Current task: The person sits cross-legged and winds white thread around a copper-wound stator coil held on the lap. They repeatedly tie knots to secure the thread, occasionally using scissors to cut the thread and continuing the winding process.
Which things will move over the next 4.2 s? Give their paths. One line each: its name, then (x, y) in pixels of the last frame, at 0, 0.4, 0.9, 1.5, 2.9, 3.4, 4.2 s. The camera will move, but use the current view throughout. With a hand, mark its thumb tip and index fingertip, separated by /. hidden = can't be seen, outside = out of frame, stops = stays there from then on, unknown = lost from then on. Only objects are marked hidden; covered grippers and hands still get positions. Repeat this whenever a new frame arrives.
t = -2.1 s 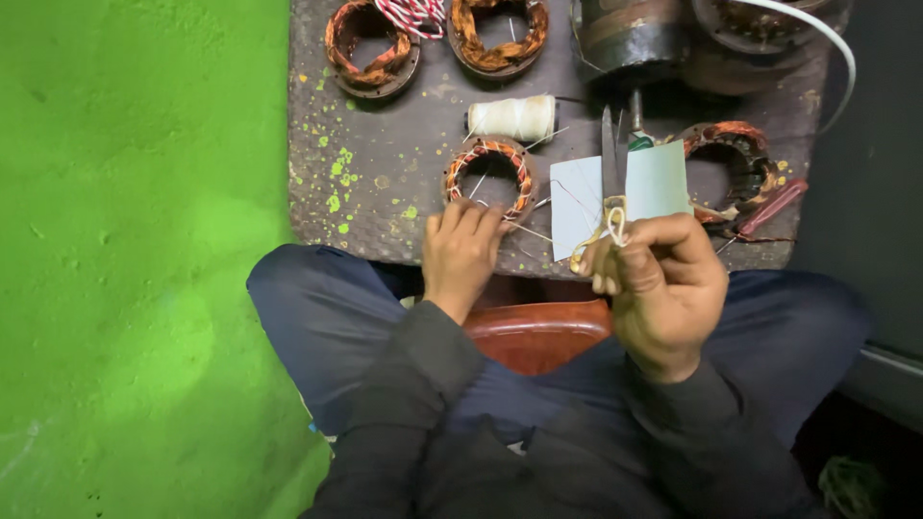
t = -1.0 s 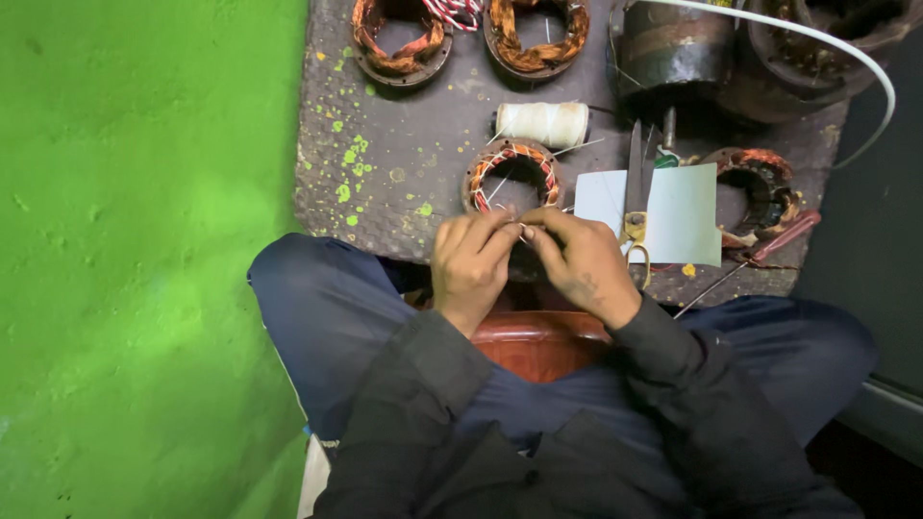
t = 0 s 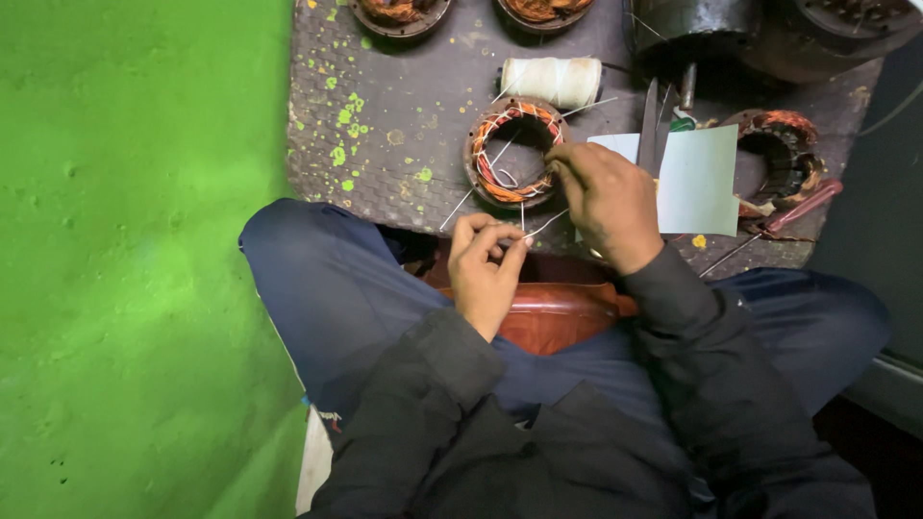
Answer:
length of white lacing thread: (531, 232) (532, 234) (523, 233) (527, 233) (498, 226) (477, 228) (489, 254)
left hand: (526, 241)/(520, 235) (527, 243)/(521, 237) (518, 241)/(512, 236) (520, 238)/(514, 228) (483, 251)/(497, 233) (478, 255)/(492, 251) (457, 237)/(479, 252)
right hand: (556, 165)/(555, 156) (544, 177)/(545, 167) (530, 191)/(528, 169) (513, 207)/(513, 206) (512, 202)/(526, 185) (509, 210)/(526, 188) (519, 204)/(531, 182)

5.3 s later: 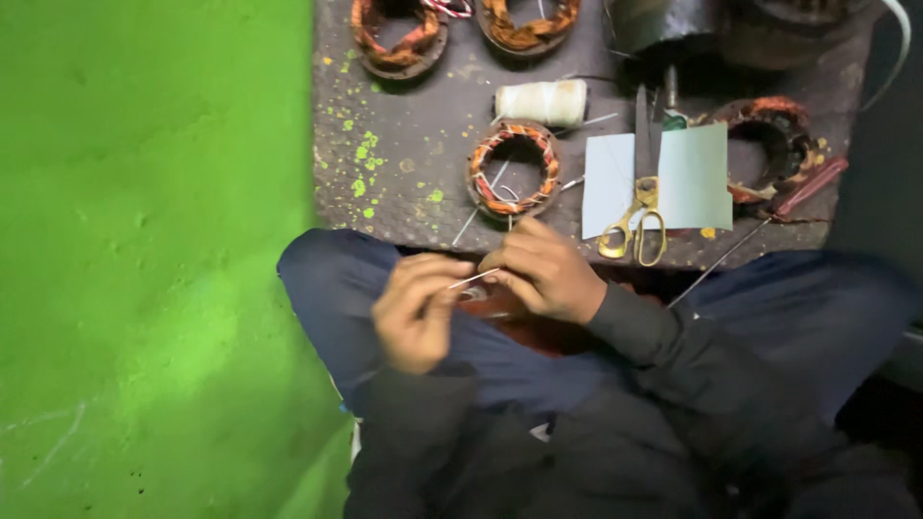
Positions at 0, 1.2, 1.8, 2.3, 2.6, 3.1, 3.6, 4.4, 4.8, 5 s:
length of white lacing thread: (475, 278) (605, 186) (607, 189) (583, 209) (560, 233) (532, 227) (558, 232) (553, 235) (537, 231) (535, 226)
left hand: (456, 283)/(457, 285) (414, 146)/(416, 129) (378, 124)/(386, 133) (536, 225)/(549, 213) (526, 237)/(534, 227) (543, 245)/(548, 235) (538, 239)/(540, 229) (532, 236)/(538, 224) (518, 225)/(523, 212) (509, 216)/(509, 205)
right hand: (496, 277)/(490, 264) (763, 128)/(706, 118) (763, 126)/(708, 118) (744, 130)/(693, 123) (589, 163)/(575, 158) (559, 214)/(554, 188) (565, 206)/(551, 177) (553, 208)/(534, 185) (547, 217)/(531, 190) (554, 205)/(541, 199)

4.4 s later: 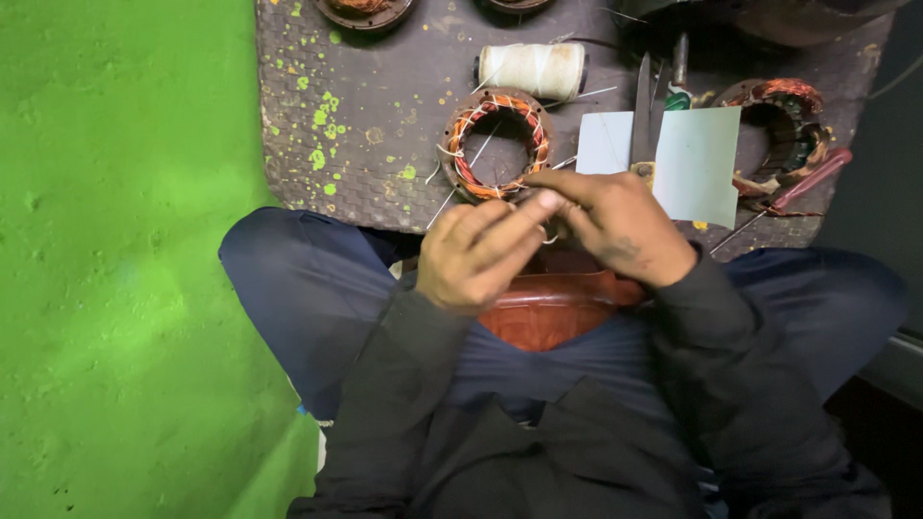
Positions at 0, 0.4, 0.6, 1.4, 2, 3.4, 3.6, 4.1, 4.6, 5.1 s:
length of white lacing thread: (549, 235) (532, 230) (529, 224) (527, 216) (513, 236) (523, 286) (526, 298) (523, 261) (520, 252) (532, 255)
left hand: (525, 237)/(534, 225) (510, 223)/(517, 211) (500, 212)/(501, 201) (487, 213)/(481, 202) (500, 260)/(502, 242) (514, 292)/(513, 283) (519, 303)/(517, 290) (505, 283)/(508, 272) (504, 269)/(508, 260) (504, 267)/(506, 254)
right hand: (551, 201)/(530, 172) (544, 214)/(527, 180) (552, 199)/(538, 190) (600, 163)/(582, 170) (571, 267)/(562, 263) (544, 281)/(555, 272) (544, 287)/(553, 282) (550, 245)/(546, 226) (542, 270)/(548, 231) (556, 290)/(550, 275)

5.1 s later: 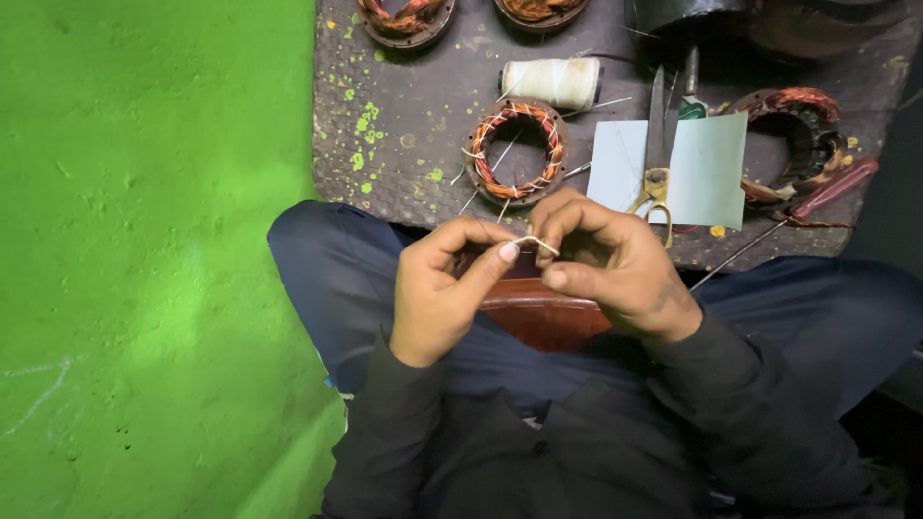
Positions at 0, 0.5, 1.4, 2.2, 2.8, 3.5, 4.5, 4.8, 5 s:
length of white lacing thread: (532, 239) (531, 245) (512, 246) (527, 236) (522, 241) (518, 243) (528, 242) (530, 242) (540, 238)
left hand: (508, 251)/(511, 240) (480, 240)/(511, 200) (357, 212)/(386, 227) (485, 254)/(487, 232) (505, 255)/(503, 232) (480, 252)/(485, 232) (402, 253)/(437, 246) (415, 258)/(441, 263) (402, 256)/(428, 266)
right hand: (552, 270)/(548, 257) (563, 242)/(542, 249) (527, 253)/(511, 234) (537, 244)/(530, 231) (532, 244)/(528, 221) (536, 259)/(541, 241) (543, 253)/(556, 240) (544, 252)/(557, 239) (563, 246)/(570, 234)

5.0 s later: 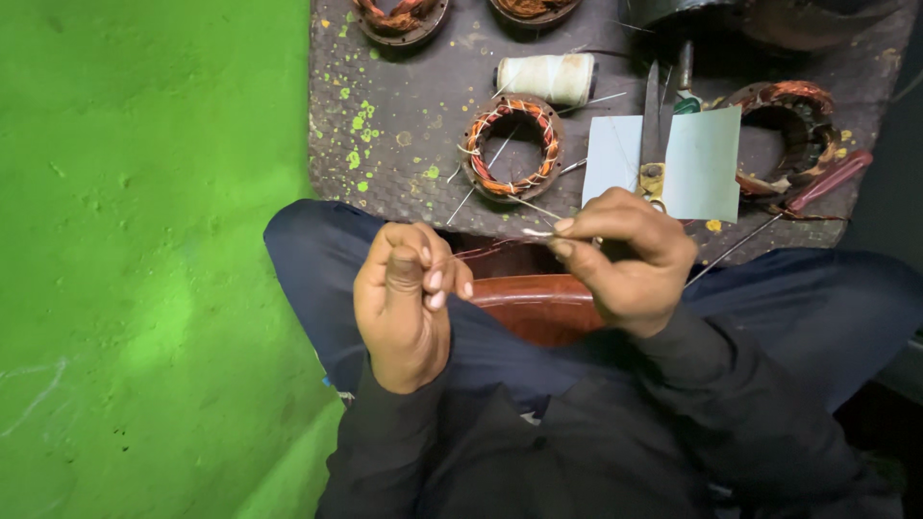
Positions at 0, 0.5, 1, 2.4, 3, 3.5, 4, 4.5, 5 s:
copper-wound stator laced with white thread: (512, 147) (512, 147) (512, 147) (512, 147) (512, 147) (512, 147) (512, 147) (518, 150) (493, 143)
length of white lacing thread: (538, 232) (543, 234) (549, 229) (555, 257) (560, 247) (550, 256) (576, 202) (601, 178) (503, 221)
thin copper wire needle: (486, 248) (500, 249) (451, 244) (484, 237) (492, 261) (459, 264) hidden hidden hidden
left hand: (401, 250)/(427, 261) (388, 242)/(425, 261) (541, 267)/(522, 218) (529, 251)/(531, 249) (522, 260)/(520, 253) (514, 252)/(508, 238) (495, 190)/(497, 173) (496, 202)/(506, 193) (492, 228)/(494, 221)
right hand: (561, 241)/(568, 228) (571, 240)/(575, 233) (575, 241)/(581, 228) (539, 275)/(555, 225) (587, 228)/(581, 223) (546, 272)/(548, 234) (608, 217)/(610, 212) (709, 136)/(708, 136) (513, 222)/(504, 205)

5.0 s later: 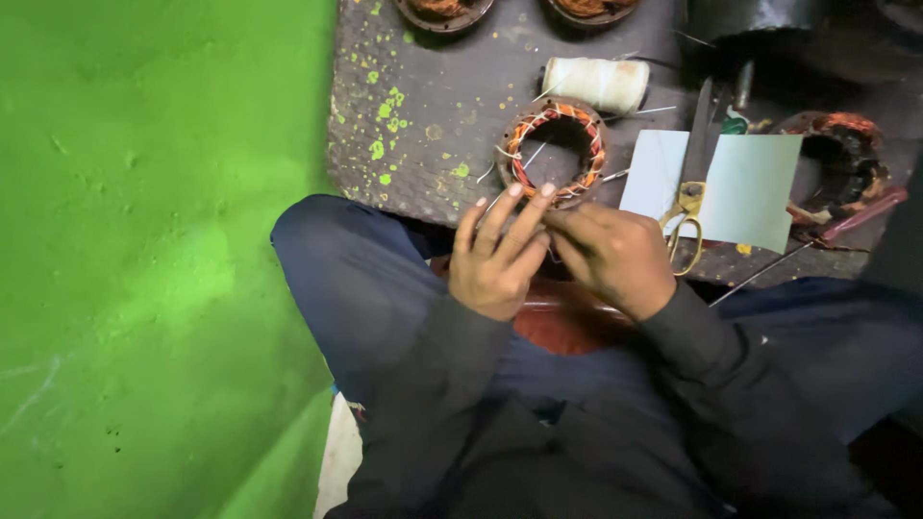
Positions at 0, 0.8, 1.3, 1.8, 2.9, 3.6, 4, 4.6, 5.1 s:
copper-wound stator laced with white thread: (554, 150) (544, 136) (543, 114) (540, 120) (546, 147) stops
length of white lacing thread: (548, 231) (538, 210) (535, 203) (533, 205) (533, 204) (512, 205) (520, 198) (476, 202) (492, 220)
left hand: (537, 238)/(540, 231) (527, 235)/(522, 231) (530, 239)/(523, 237) (533, 239)/(526, 239) (527, 228)/(522, 225) (478, 255)/(455, 254) (522, 217)/(502, 201) (470, 243)/(469, 239) (498, 227)/(463, 213)
right hand: (558, 232)/(551, 214) (586, 162)/(583, 146) (579, 168)/(572, 146) (572, 168)/(565, 146) (599, 215)/(601, 205) (542, 205)/(525, 187) (536, 193)/(537, 186) (519, 193)/(538, 186) (519, 188)/(539, 179)

